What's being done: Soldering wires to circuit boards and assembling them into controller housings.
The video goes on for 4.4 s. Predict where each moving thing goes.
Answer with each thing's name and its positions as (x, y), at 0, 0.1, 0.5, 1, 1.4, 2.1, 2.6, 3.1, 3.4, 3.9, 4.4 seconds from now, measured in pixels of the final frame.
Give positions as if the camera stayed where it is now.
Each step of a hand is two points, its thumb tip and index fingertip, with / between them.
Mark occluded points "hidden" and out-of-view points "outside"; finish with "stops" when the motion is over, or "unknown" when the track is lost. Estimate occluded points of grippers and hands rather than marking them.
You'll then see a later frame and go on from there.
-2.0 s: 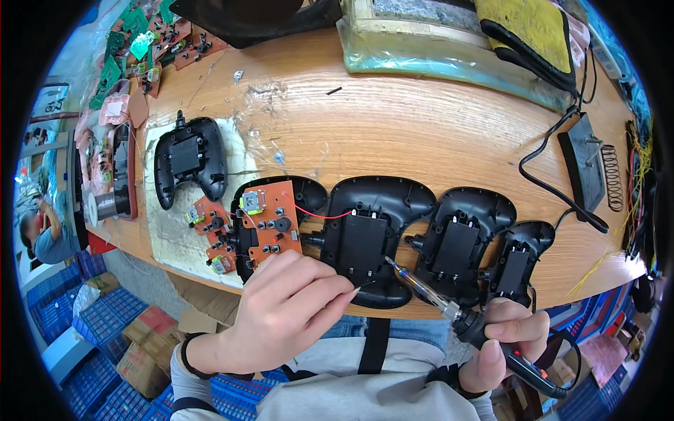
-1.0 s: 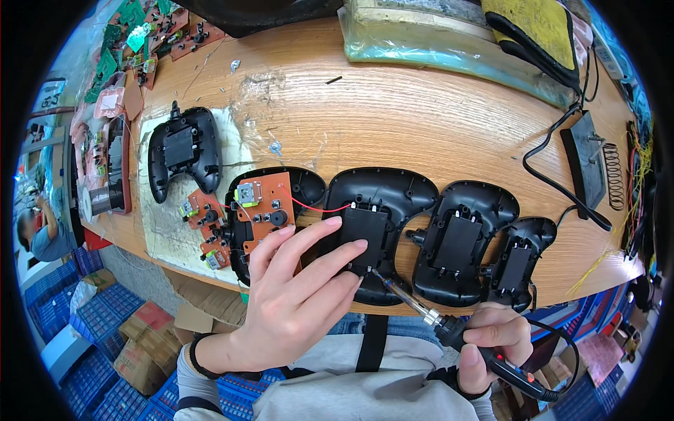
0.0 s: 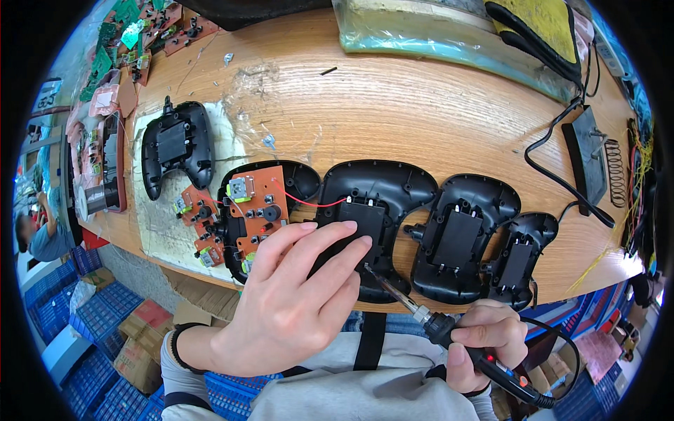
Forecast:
soldering iron: (440, 328) (440, 329) (438, 330) (434, 333) (446, 337) (451, 337) (490, 321) (492, 322) (491, 319) (494, 321) (522, 317)
orange circuit board with wires: hidden hidden hidden hidden hidden hidden (168, 22) (168, 22) (164, 25) (168, 26) (86, 78)
right hand: (438, 346)/(459, 332) (438, 346)/(460, 333) (436, 347)/(455, 336) (431, 354)/(456, 338) (439, 360)/(468, 343) (448, 363)/(474, 343) (505, 343)/(516, 326) (500, 337)/(509, 329) (510, 339)/(519, 326) (506, 339)/(516, 326) (532, 333)/(538, 322)

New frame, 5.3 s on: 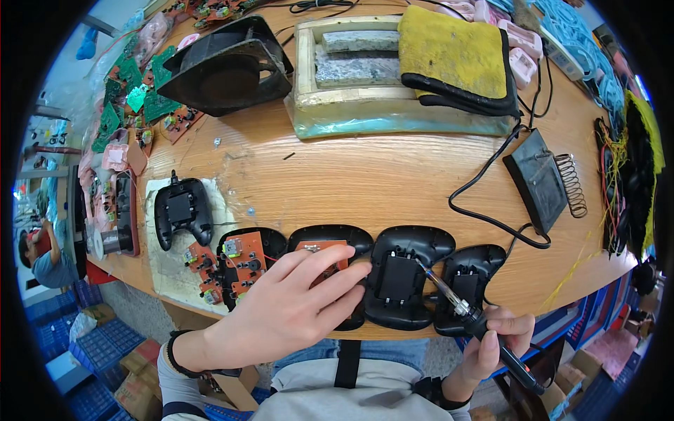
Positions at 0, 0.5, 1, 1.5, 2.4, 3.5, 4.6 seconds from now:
soldering iron: (474, 322) (475, 318) (473, 317) (473, 313) (460, 313) (450, 306) (462, 319)
left hand: (332, 311)/(354, 295) (329, 307)/(349, 289) (332, 308)/(352, 292) (366, 277)/(370, 263) (365, 273)/(373, 265) (365, 281)/(374, 261) (363, 281)/(373, 260)
right hand: (489, 335)/(498, 326) (488, 330)/(498, 323) (486, 332)/(496, 322) (483, 326)/(496, 315) (463, 326)/(483, 309) (451, 320)/(469, 307) (472, 340)/(488, 323)

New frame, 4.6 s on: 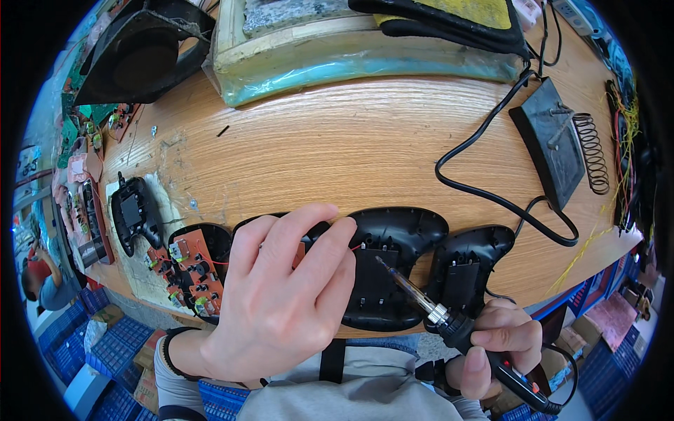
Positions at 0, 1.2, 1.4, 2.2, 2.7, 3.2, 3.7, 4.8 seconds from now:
soldering iron: (456, 329) (460, 351) (462, 354) (472, 352) (477, 349) (470, 349) (457, 353) (444, 356)
orange circuit board with wires: (289, 267) (280, 278) (281, 281) (273, 275) stops
left hand: (327, 282)/(337, 256) (266, 316)/(274, 304) (267, 317)/(282, 306) (325, 342)/(337, 335) (323, 337)/(326, 331) (354, 310)/(357, 304) stops
right hand: (466, 359)/(489, 335) (467, 369)/(486, 350) (472, 371)/(488, 353) (480, 371)/(496, 352) (486, 367)/(501, 349) (478, 367)/(496, 345) (462, 364)/(480, 350) (441, 365)/(461, 360)

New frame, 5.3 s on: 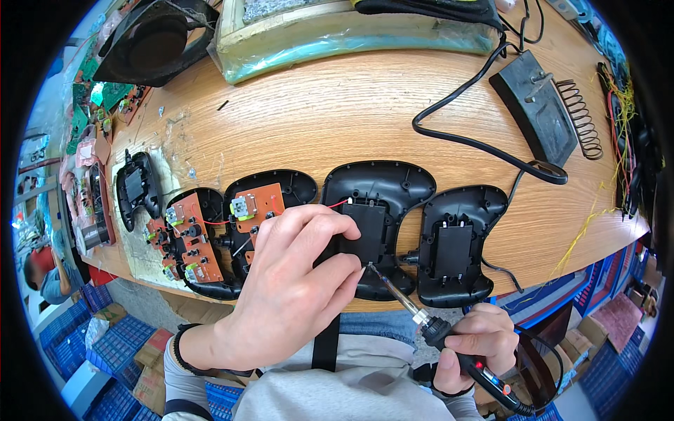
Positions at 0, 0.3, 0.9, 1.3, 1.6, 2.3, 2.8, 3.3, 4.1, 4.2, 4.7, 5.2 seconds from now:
soldering iron: (436, 333) (453, 334) (496, 335) (514, 327) (507, 319) (506, 319) (525, 315) (526, 307) (515, 316) (515, 316) (515, 308) (505, 304)
orange circuit board with wires: (132, 103) (132, 103) (132, 103) (132, 103) (132, 103) (142, 112) (93, 152) (352, 257) (370, 262) stops
right hand: (433, 346)/(454, 338) (446, 351)/(470, 339) (493, 356)/(516, 339) (521, 349)/(525, 337) (523, 331)/(521, 331) (525, 330)/(519, 330) (535, 335)/(537, 330) (538, 322)/(541, 318) (530, 328)/(536, 321) (530, 328)/(536, 322) (529, 324)/(536, 315) (505, 319)/(527, 304)

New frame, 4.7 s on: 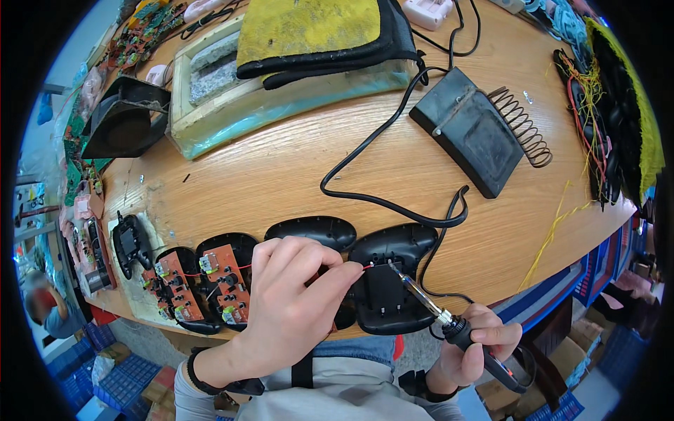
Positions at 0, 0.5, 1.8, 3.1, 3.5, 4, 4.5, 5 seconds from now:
soldering iron: (458, 332) (444, 329) (435, 321) (447, 331) (450, 338) (454, 346) (464, 346) (466, 342)
left hand: (345, 283)/(352, 268) (342, 291)/(359, 274) (343, 288)/(358, 269) (346, 295)/(357, 268) (343, 292)/(357, 270) (296, 354)/(295, 344) (346, 351)/(357, 338) (352, 329)/(387, 311)
right hand: (471, 346)/(485, 335) (445, 343)/(468, 328) (437, 334)/(456, 322) (443, 349)/(464, 336) (447, 356)/(467, 342) (458, 360)/(478, 347) (473, 362)/(490, 348) (473, 358)/(492, 343)

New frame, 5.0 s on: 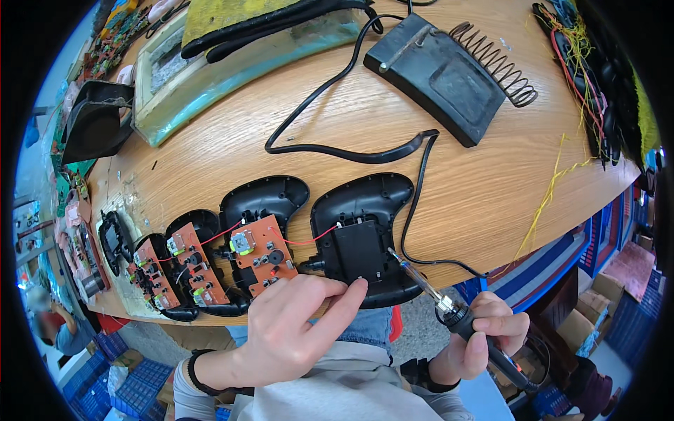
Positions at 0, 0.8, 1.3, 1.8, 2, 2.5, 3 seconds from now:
soldering iron: (457, 318) (451, 329) (446, 336) (445, 335) (445, 335) (445, 335) (452, 337)
left hand: (326, 306)/(360, 284) (337, 320)/(364, 282) (334, 320)/(366, 282) (335, 320)/(364, 282) (335, 319)/(365, 281) (331, 320)/(363, 282) (337, 314)/(366, 282)
right hand: (466, 337)/(488, 318) (458, 345)/(474, 328) (448, 352)/(468, 336) (445, 352)/(464, 336) (445, 353)/(464, 337) (442, 353)/(461, 337) (451, 354)/(469, 338)

